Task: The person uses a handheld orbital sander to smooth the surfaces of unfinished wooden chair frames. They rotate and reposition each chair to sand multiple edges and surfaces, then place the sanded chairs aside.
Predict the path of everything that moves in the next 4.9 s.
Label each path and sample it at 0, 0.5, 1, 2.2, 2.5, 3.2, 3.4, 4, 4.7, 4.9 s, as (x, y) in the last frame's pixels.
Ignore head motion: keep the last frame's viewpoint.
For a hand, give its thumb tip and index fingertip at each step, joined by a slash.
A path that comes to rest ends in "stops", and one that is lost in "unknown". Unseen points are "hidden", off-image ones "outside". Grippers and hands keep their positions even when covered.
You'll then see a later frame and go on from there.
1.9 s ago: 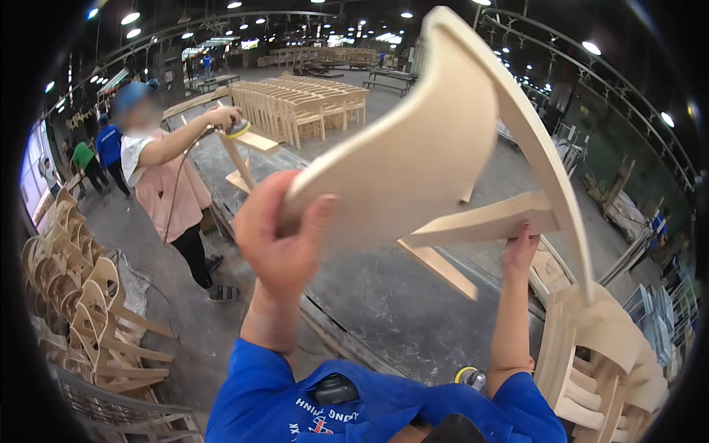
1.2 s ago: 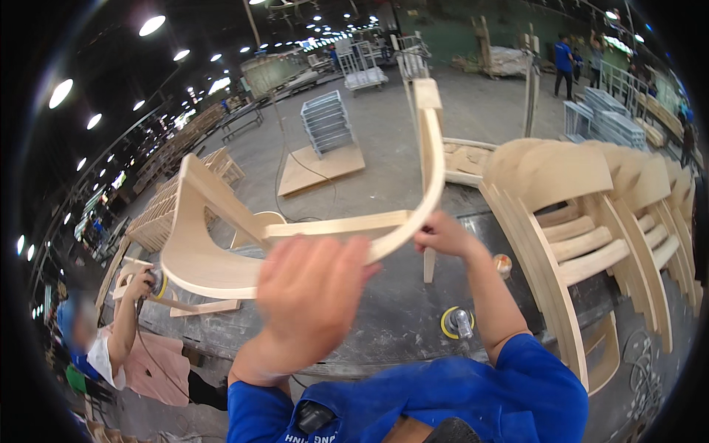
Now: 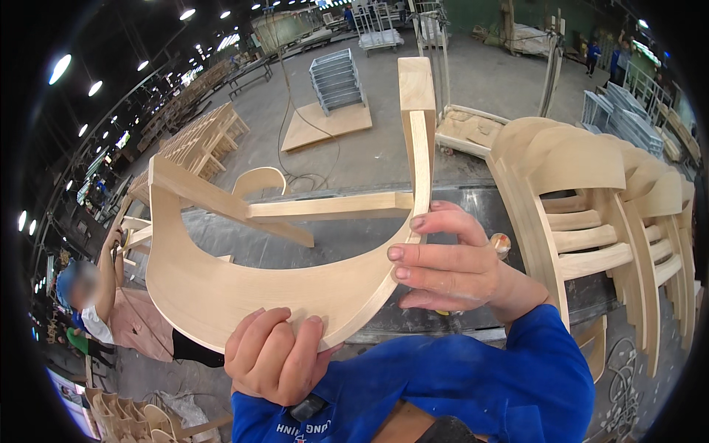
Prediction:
wooden chair frame with curved backrest: (282, 290) (276, 295) (285, 285) (277, 286) (299, 276) (303, 270) (280, 284) (248, 289) (216, 278) (211, 278)
orbital sander with yellow pad: (445, 311) (445, 311) (445, 311) (445, 311) (444, 298) (508, 365) outside (207, 441) (155, 387) (146, 378)
left hand: (336, 334)/(307, 318) (333, 339)/(310, 321) (284, 319)/(278, 310) (185, 278)/(166, 271) (181, 279)/(162, 275) (182, 285)/(156, 259) (194, 289)/(161, 262) (206, 280)/(164, 259) (203, 270)/(163, 250) (203, 271)/(164, 247)
right hand: (409, 296)/(399, 266) (425, 179)/(420, 138) (428, 83)/(414, 71) (482, 192)/(493, 178) (440, 295)/(459, 273) (544, 282)/(582, 206) (483, 332)/(515, 252) (378, 409)/(337, 379) (274, 401)/(207, 351) (248, 396)/(184, 345)

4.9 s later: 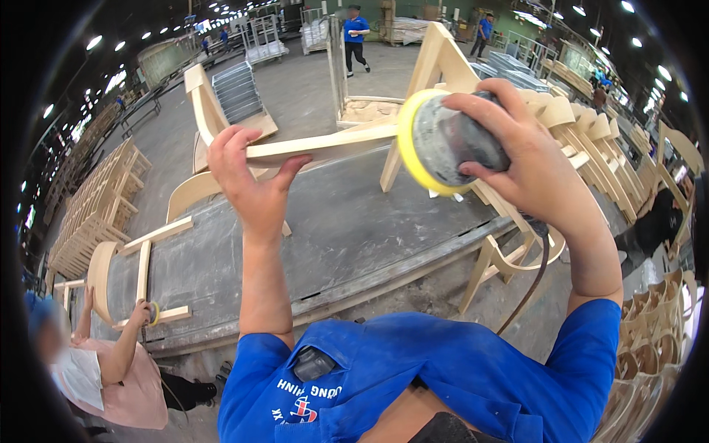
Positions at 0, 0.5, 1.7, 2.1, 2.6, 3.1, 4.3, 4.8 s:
wooden chair frame with curved backrest: (343, 144) (326, 154) (341, 131) (334, 127) (282, 85) (208, 144) (215, 251) (195, 251)
orbital sander with yellow pad: (452, 141) (333, 223) (486, 198) (430, 235) (424, 220) stops
left hand: (309, 157)/(258, 132) (311, 166)/(258, 141) (300, 145)/(245, 125) (258, 129)/(221, 112) (253, 71)/(226, 63) (182, 134)/(171, 141) (203, 277)/(203, 284) (180, 257)/(176, 267)
right hand: (477, 169)/(458, 106) (440, 207)/(375, 156) (494, 215)/(505, 167) (433, 242)/(432, 219) (427, 228)/(424, 208) (396, 252)/(384, 232) (423, 296)/(412, 294) (393, 272)/(383, 271)

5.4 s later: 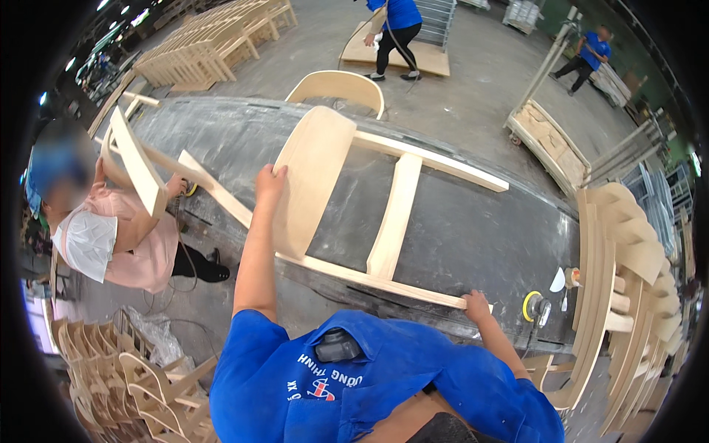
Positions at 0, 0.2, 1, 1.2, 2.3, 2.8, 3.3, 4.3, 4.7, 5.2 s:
wooden chair frame with curved backrest: (310, 177) (311, 175) (300, 173) (299, 174) (305, 160) stops
wooden chair frame with curved backrest: (640, 249) (640, 249) (640, 249) (640, 249) (640, 249) (640, 249) (640, 249) (640, 260) (639, 257) (641, 266)
left hand: (286, 166)/(273, 166) (289, 167)/(274, 164) (276, 183)/(268, 187) (276, 181)/(268, 186) (417, 289)/(419, 281) unknown
right hand: (466, 310)/(462, 300) (468, 309)/(467, 299) (474, 314)/(487, 307) (471, 313)/(483, 306) (480, 324)/(482, 316) (488, 333)/(490, 329) (490, 361)/(494, 357) (611, 320)/(603, 326) (608, 316)/(603, 312) (609, 332)/(604, 330)

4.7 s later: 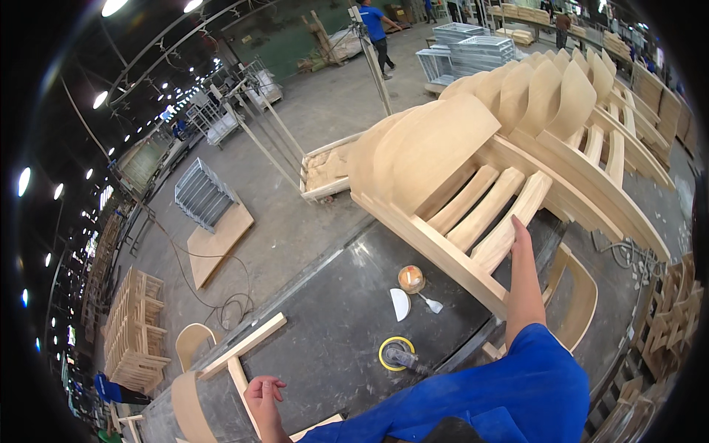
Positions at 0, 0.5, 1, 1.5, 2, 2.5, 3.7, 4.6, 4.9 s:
wooden chair frame with curved backrest: (443, 150) (438, 165) (281, 244) (250, 387) (260, 403) (257, 407) (118, 312) (113, 338) (151, 293)
left hand: (265, 379)/(275, 381) (283, 378)/(287, 377) (247, 367)/(236, 346) (250, 408)/(246, 396) (243, 421)/(248, 405) (244, 423)/(251, 407) unknown
right hand: (511, 215)/(507, 217) (522, 237)/(520, 237) (467, 305)/(477, 282) (314, 396)/(312, 368) (222, 420)/(187, 408) (188, 436)/(165, 429) (206, 347)/(207, 311) (234, 353)/(242, 349) (255, 327)/(252, 317)

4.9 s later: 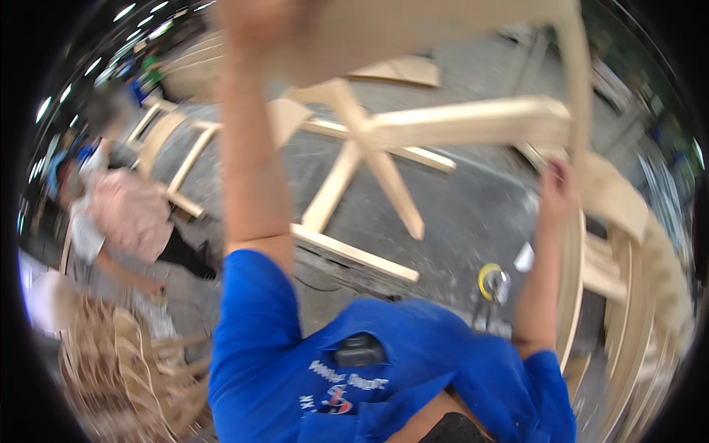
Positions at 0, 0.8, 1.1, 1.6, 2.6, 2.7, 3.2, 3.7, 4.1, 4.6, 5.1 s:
wooden chair frame with curved backrest: (404, 28) (477, 13) (493, 17) (489, 20) (494, 9) (501, 11) (549, 64) (552, 106) (533, 81) (576, 102) (531, 73)
left hand: outside outside outside outside outside outside outside (590, 112)/(546, 37) (562, 74)/(497, 17) (566, 33)/(508, 3) (513, 27)/(449, 2)
right hand: (544, 165)/(548, 159) (591, 171)/(601, 163) (595, 181)/(605, 175) (596, 181)/(605, 175) (592, 190)/(602, 182) (592, 189)/(602, 183) (592, 207)/(600, 200) (557, 180)/(560, 174) (543, 179)/(551, 172) (491, 290)/(504, 266) (491, 285)/(507, 266)

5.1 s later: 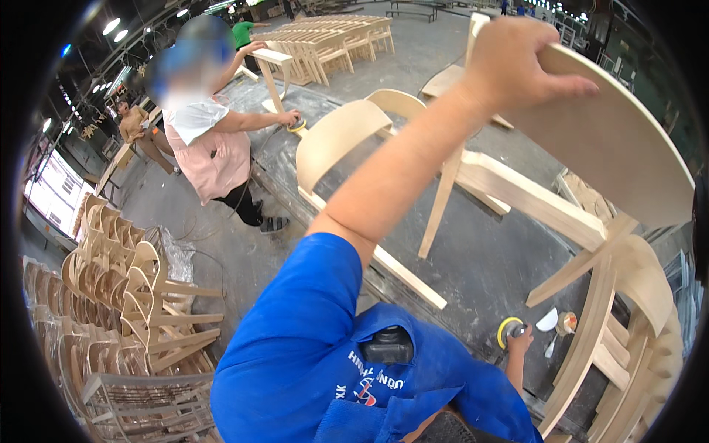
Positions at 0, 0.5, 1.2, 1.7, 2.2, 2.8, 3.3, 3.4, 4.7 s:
wooden chair frame with curved backrest: (598, 144) (562, 123) (579, 132) (572, 130) (568, 127) (569, 125) (584, 130) (585, 132) (591, 137)
orbital sander with yellow pad: (512, 333) (511, 327) (555, 217) (489, 176) (517, 186) (565, 223) (553, 214) (566, 222) (489, 185)
left hand: (592, 98)/(543, 60) (617, 134)/(580, 82) (591, 69)/(546, 44) (579, 56)/(540, 41) (569, 47)/(536, 38) (564, 43)/(535, 36) (568, 50)/(537, 39) (569, 50)/(538, 40) (587, 70)/(547, 50)
right hand: (508, 336)/(529, 323) (511, 337)/(530, 322) (547, 234)/(568, 225) (480, 203)/(480, 177) (497, 208)/(510, 185) (550, 228)/(575, 227) (536, 224)/(561, 218) (550, 229)/(576, 227) (480, 210)/(487, 186)

